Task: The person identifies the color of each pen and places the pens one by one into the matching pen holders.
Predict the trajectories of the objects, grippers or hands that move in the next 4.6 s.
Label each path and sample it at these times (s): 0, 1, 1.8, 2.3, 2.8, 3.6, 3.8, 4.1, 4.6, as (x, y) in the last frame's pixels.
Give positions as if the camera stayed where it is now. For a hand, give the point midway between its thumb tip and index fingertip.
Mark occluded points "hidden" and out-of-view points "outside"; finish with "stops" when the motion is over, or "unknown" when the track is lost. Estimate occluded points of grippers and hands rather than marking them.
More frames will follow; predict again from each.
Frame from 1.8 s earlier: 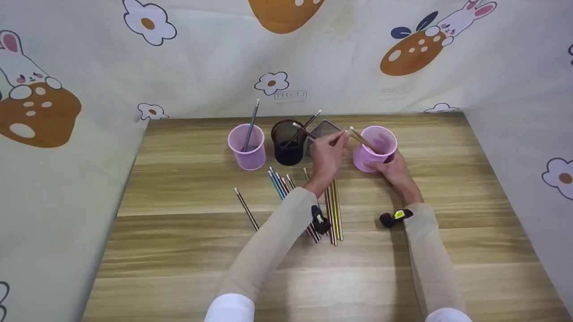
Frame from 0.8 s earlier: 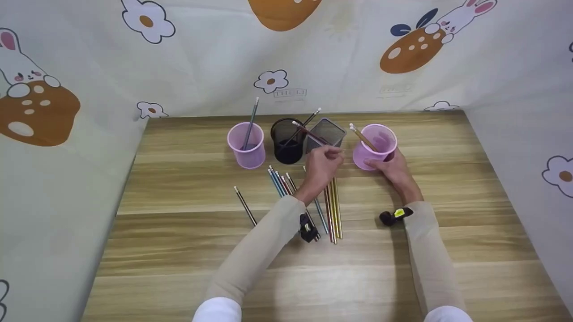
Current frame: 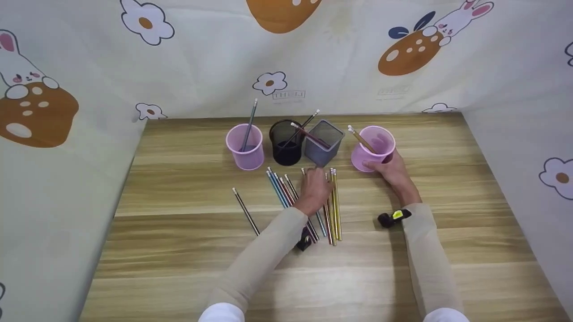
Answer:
yellow striped pencil: (332, 206) (334, 192) (344, 170) (352, 129) (356, 125) (359, 138) stops
left hand: (324, 187) (327, 164) (328, 137) (328, 106) (336, 105) (340, 129) stops

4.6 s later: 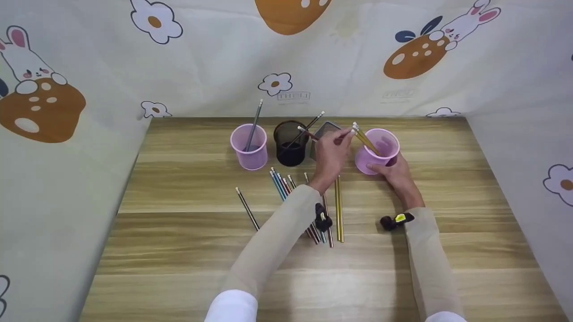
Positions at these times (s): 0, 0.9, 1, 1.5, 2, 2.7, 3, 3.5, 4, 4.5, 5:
yellow striped pencil: (338, 208) (338, 208) (338, 208) (338, 209) (337, 211) (346, 194) (360, 164) (357, 131) (360, 133) (363, 137) (367, 140)
left hand: (348, 133) (342, 170) (339, 172) (333, 181) (333, 181) (350, 163) (349, 137) (336, 113) (345, 118) (349, 124) (354, 133)

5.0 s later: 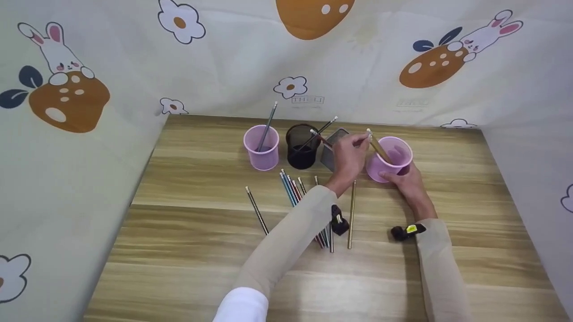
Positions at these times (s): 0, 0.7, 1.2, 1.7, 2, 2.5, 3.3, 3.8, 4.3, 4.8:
yellow striped pencil: (352, 215) (352, 215) (352, 215) (348, 213) (347, 212) (356, 202) (365, 161) (366, 135) (373, 140) (376, 145)
left hand: (366, 139) (362, 146) (355, 185) (351, 190) (352, 186) (357, 168) (352, 131) (347, 114) (355, 120) (359, 130)

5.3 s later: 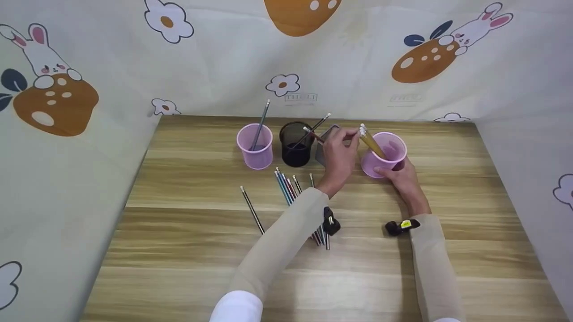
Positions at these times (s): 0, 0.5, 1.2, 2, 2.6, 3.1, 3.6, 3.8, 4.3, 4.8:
left hand: (356, 135) (356, 138) (346, 149) (293, 175) (283, 184) (285, 188) stops
right hand: (379, 159) (379, 160) (379, 161) (376, 185) (350, 171) (344, 162) (341, 154) stops

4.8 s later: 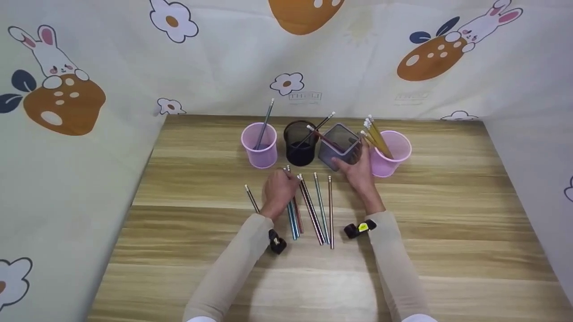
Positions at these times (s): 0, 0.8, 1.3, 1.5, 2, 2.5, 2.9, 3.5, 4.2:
red striped pencil: (295, 199) (296, 198) (298, 197) (304, 197) (313, 172) (310, 131) (312, 132) (318, 135) (323, 139)
left hand: (291, 186) (290, 182) (296, 176) (302, 173) (301, 149) (294, 115) (291, 117) (300, 122) (311, 132)

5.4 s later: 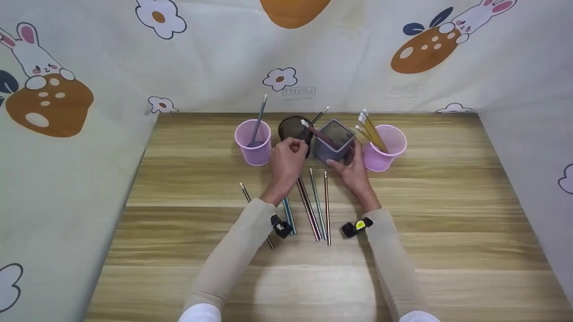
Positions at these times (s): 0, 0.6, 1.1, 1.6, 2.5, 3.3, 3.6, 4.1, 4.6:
red striped pencil: (307, 207) (307, 207) (308, 207) (307, 207) (315, 190) (308, 133) (306, 119) (313, 128) (316, 133)
left hand: (300, 147) (293, 169) (293, 173) (293, 171) (304, 156) (281, 106) (277, 97) (288, 109) (292, 116)

